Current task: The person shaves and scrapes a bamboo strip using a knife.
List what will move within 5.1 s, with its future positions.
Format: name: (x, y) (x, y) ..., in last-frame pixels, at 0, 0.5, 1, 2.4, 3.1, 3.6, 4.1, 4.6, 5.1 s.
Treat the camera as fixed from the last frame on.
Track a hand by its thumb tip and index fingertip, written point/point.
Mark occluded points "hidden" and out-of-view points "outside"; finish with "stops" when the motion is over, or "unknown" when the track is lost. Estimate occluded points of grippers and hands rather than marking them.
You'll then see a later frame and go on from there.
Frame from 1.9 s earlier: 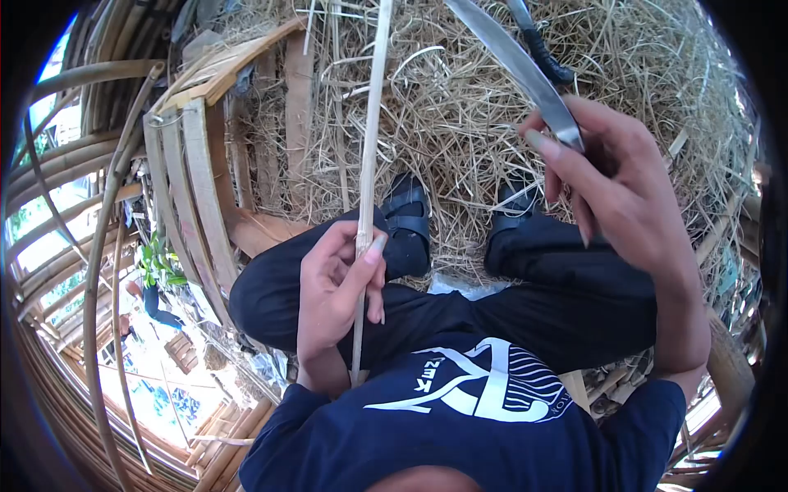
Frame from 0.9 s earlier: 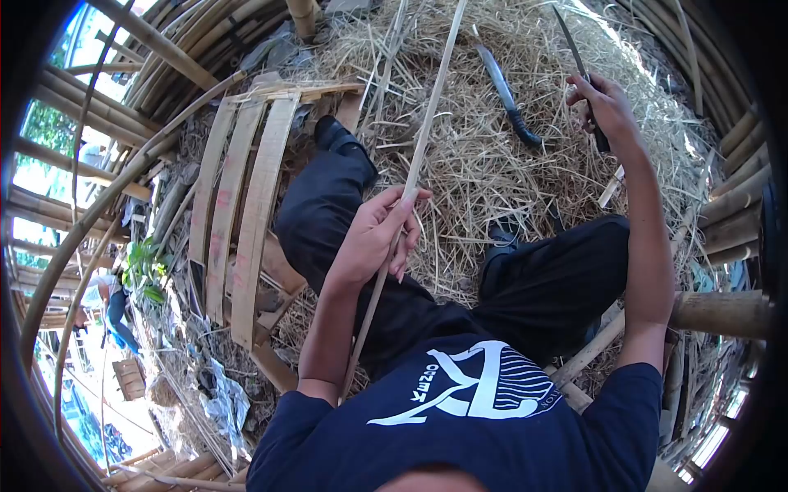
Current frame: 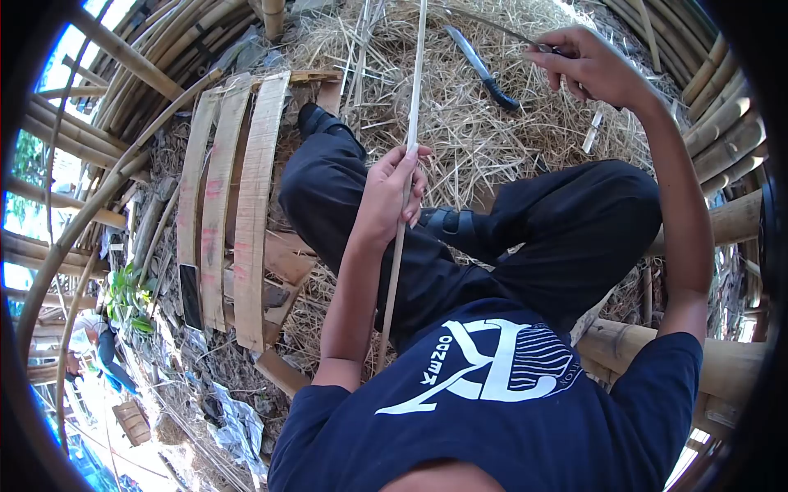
long thin bamboo strip: (411, 148) (412, 144) (412, 140) (419, 119) (420, 118) (404, 128) (442, 156) (433, 139) (434, 128)
knife with shiny blade and black handle: (523, 39) (566, 13) (552, 9) (434, 102) (423, 125) (408, 115) (464, 38) (457, 42) (441, 21)
right hand: (534, 56)/(530, 53) (571, 32)/(566, 28) (561, 30)/(558, 24) (457, 105)/(466, 105) (444, 121)/(451, 121) (424, 102)/(432, 105) (484, 47)/(486, 49) (442, 31)/(452, 55) (431, 33)/(439, 46)

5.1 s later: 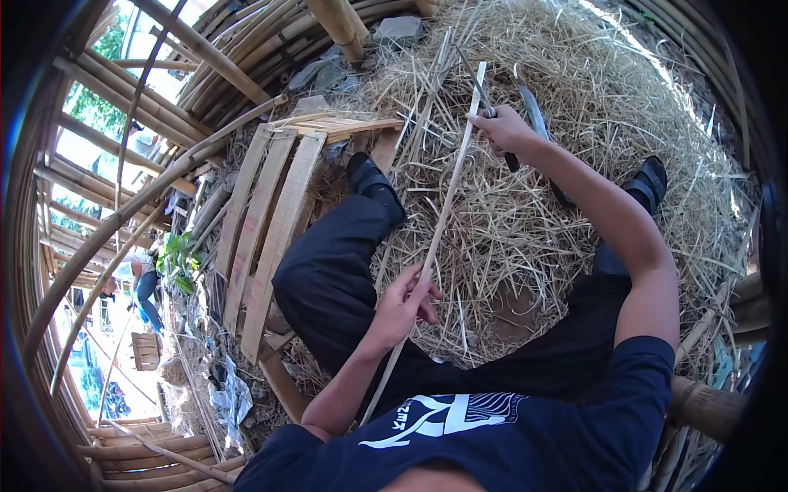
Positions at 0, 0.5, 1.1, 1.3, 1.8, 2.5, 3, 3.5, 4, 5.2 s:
long thin bamboo strip: (435, 244) (434, 249) (440, 250) (444, 251) (433, 260) (454, 289) (427, 261) (438, 269) (444, 269) (437, 285)
knife with shiny blade and black handle: (485, 101) (453, 214) (457, 223) (464, 221) (467, 184) (570, 90) (523, 133) (463, 216) (467, 227) (489, 197)
left hand: (424, 279)/(433, 269) (432, 259)/(444, 252) (439, 254)/(452, 253) (444, 253)/(457, 253) (432, 261)/(446, 258) (423, 333)/(436, 335) (427, 287)/(436, 301) (440, 280)/(434, 291) (447, 273)/(441, 284) (429, 313)/(438, 317)
right hand: (469, 117)/(477, 133) (482, 218)/(490, 216) (481, 227)/(489, 224) (484, 217)/(493, 215) (487, 180)/(494, 181) (577, 117)/(580, 119) (538, 148)/(546, 152) (493, 220)/(500, 218) (490, 225)/(497, 222) (494, 216)/(510, 214)

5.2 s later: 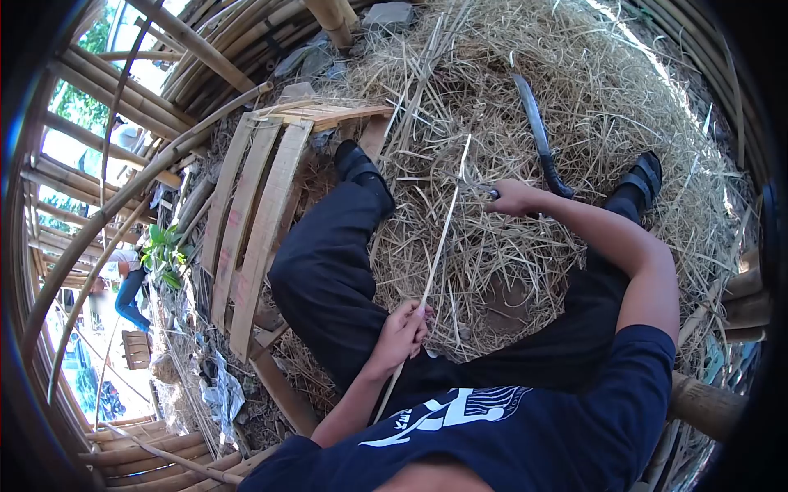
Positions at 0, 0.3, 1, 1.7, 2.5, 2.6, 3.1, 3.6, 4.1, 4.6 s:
long thin bamboo strip: (430, 280) (429, 272) (428, 275) (436, 270) (446, 269) (444, 269) (436, 271) (451, 270) stops
knife with shiny blade and black handle: (483, 188) (453, 197) (464, 202) (459, 220) (501, 176) (501, 174) (459, 245) (472, 211) (491, 196) (499, 187)
left hand: (422, 309)/(431, 313) (416, 300)/(429, 304) (416, 298)/(428, 303) (420, 303)/(430, 310) (428, 299)/(438, 308) (428, 298)/(438, 308) (427, 297)/(430, 309) (449, 306)/(440, 315) stops
right hand: (488, 208)/(504, 206) (465, 210)/(474, 206) (478, 204)/(489, 203) (474, 227)/(489, 227) (509, 195)/(521, 197) (510, 193)/(520, 193) (480, 248)/(495, 239) (490, 209)/(505, 213) (492, 204)/(508, 219) (498, 194)/(520, 211)

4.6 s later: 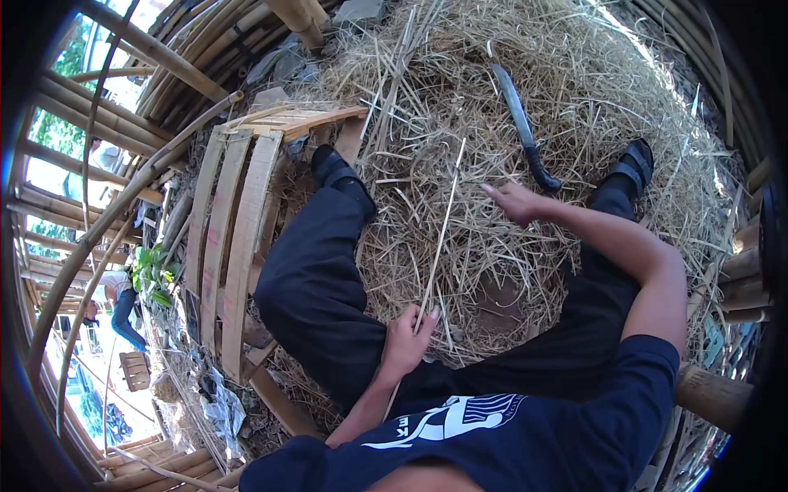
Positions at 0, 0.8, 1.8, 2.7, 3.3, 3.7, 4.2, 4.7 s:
knife with shiny blade and black handle: (483, 186) (456, 224) (528, 155) (446, 233) (470, 202) (452, 246) (461, 218) (456, 223)
machete with curved black handle: (521, 125) (521, 125) (522, 125) (517, 251) stops
left hand: (435, 316)/(425, 328) (436, 319)/(425, 329) (433, 315)/(425, 324) (424, 310)/(431, 321) (425, 315)/(436, 302) (430, 311)/(442, 299) stops
right hand: (481, 193)/(506, 209) (493, 213)/(499, 212) (538, 179)/(553, 171) (469, 247)/(484, 237) (487, 208)/(501, 218) (478, 243)/(495, 243) (488, 219)/(502, 221) (483, 224)/(497, 222)

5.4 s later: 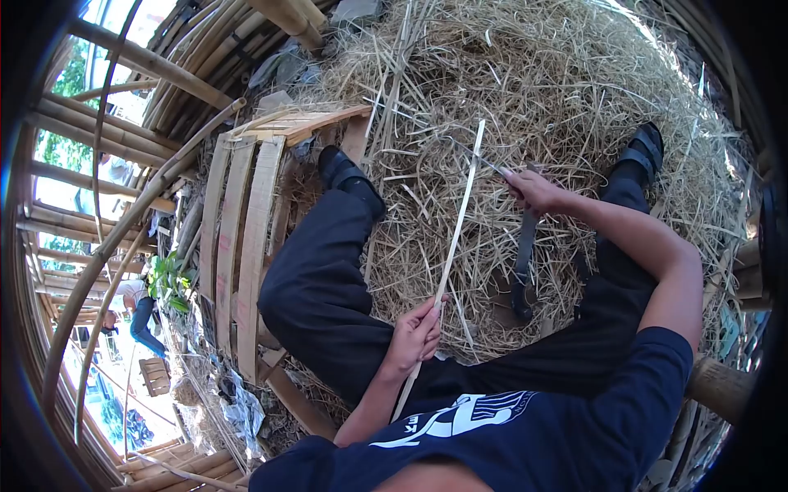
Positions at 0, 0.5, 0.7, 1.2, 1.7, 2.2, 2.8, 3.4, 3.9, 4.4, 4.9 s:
long thin bamboo strip: (447, 268) (440, 261) (448, 264) (446, 260) (448, 264) (451, 267) (449, 265) (438, 261) (445, 258) (421, 263) (396, 234)
knife with shiny blade and black handle: (490, 165) (584, 87) (580, 110) (466, 232) (479, 201) (490, 161) (494, 156) (580, 81) (525, 116) (455, 29) outside
left hand: (436, 310)/(447, 296) (430, 315)/(442, 302) (436, 310)/(447, 297) (436, 309)/(447, 294) (436, 309)/(449, 296) (439, 309)/(452, 296) (438, 306)/(451, 294) (430, 308)/(444, 296) (436, 310)/(443, 292) (413, 319)/(423, 293) (386, 283)/(400, 253)
right hand: (500, 174)/(519, 197) (594, 104)/(595, 109) (589, 118)/(593, 133) (497, 222)/(510, 214) (492, 193)/(506, 208) (504, 167)/(521, 185) (510, 164)/(529, 187) (588, 105)/(589, 111) (525, 136)/(545, 152) (455, 58)/(492, 81) (455, 8)/(460, 24)

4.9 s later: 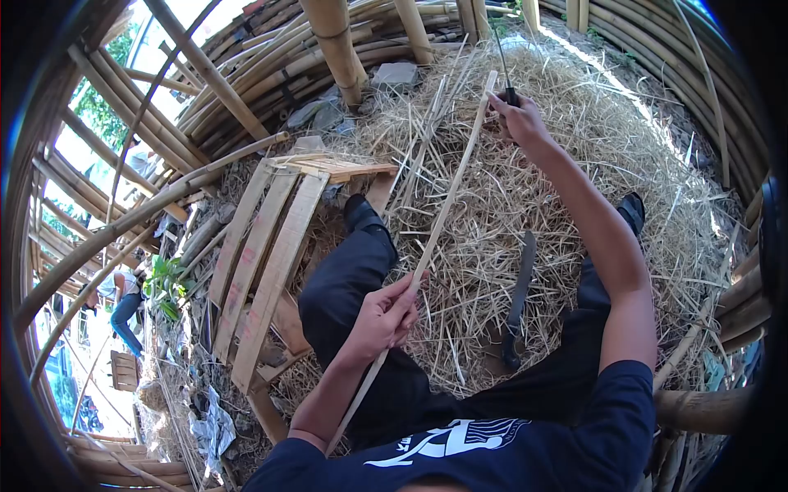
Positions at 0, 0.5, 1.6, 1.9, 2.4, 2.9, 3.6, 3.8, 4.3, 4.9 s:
long thin bamboo strip: (425, 261) (442, 275) (459, 270) (459, 267) (453, 272) (460, 275) (461, 280) stops
knife with shiny blade and black handle: (506, 74) (507, 101) (553, 163) (546, 126) (501, 95) (503, 105) (508, 119) stops
left hand: (415, 296)/(427, 275) (439, 294)/(449, 275) (454, 301)/(457, 281) (455, 301)/(458, 280) (451, 302)/(454, 280) (460, 307)/(460, 289) (465, 314)/(463, 288) (468, 316)/(466, 288) (468, 319)/(467, 291) (472, 321)/(466, 289)
right hand: (489, 97)/(491, 109) (494, 119)/(503, 131) (579, 171)/(578, 163) (552, 148)/(561, 152) (496, 112)/(495, 134) (499, 129)/(501, 143) (495, 132)/(508, 151) stops

